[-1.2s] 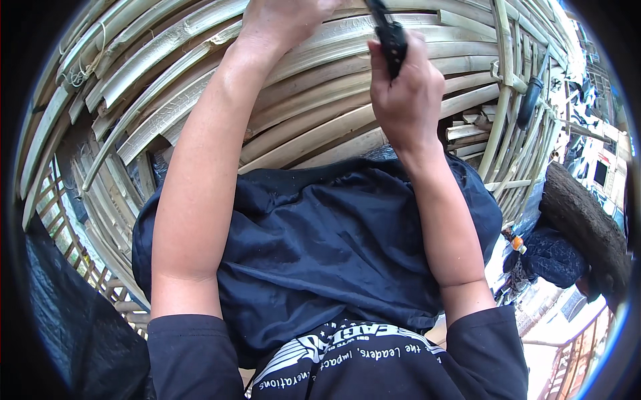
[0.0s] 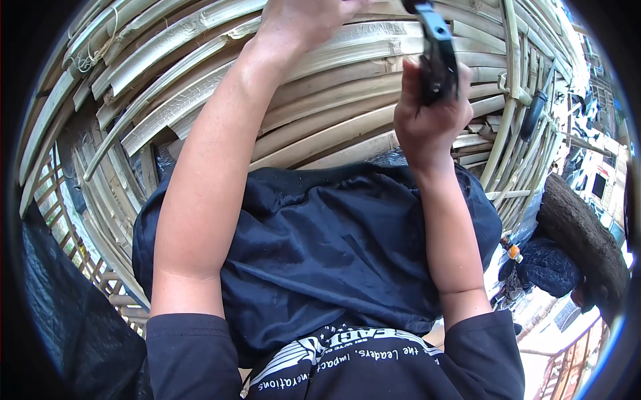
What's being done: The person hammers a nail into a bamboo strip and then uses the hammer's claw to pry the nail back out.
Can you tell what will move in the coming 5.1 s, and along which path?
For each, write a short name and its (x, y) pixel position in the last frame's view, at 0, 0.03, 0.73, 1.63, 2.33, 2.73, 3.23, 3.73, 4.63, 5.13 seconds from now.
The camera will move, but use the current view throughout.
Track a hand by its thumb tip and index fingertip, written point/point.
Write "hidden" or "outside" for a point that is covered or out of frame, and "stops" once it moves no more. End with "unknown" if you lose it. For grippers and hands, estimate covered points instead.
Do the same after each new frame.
black claw hammer: (436, 42) (448, 42) (413, 31) (401, 31) (392, 33) (411, 29) (395, 35) (425, 38) (450, 41) (446, 34)

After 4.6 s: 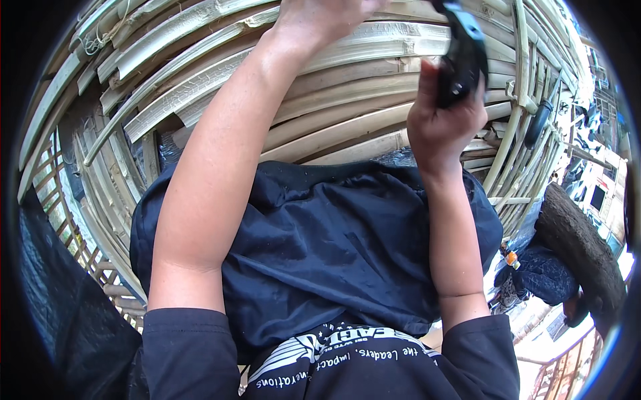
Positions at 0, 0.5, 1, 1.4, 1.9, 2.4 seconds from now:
black claw hammer: (465, 45) (462, 38) (508, 52) (492, 62) (483, 56) (478, 51)
right hand: (405, 52)/(429, 53) (409, 50)/(435, 54) (469, 45)/(474, 59) (477, 38)/(478, 47) (470, 35)/(467, 46) (462, 32)/(460, 40)

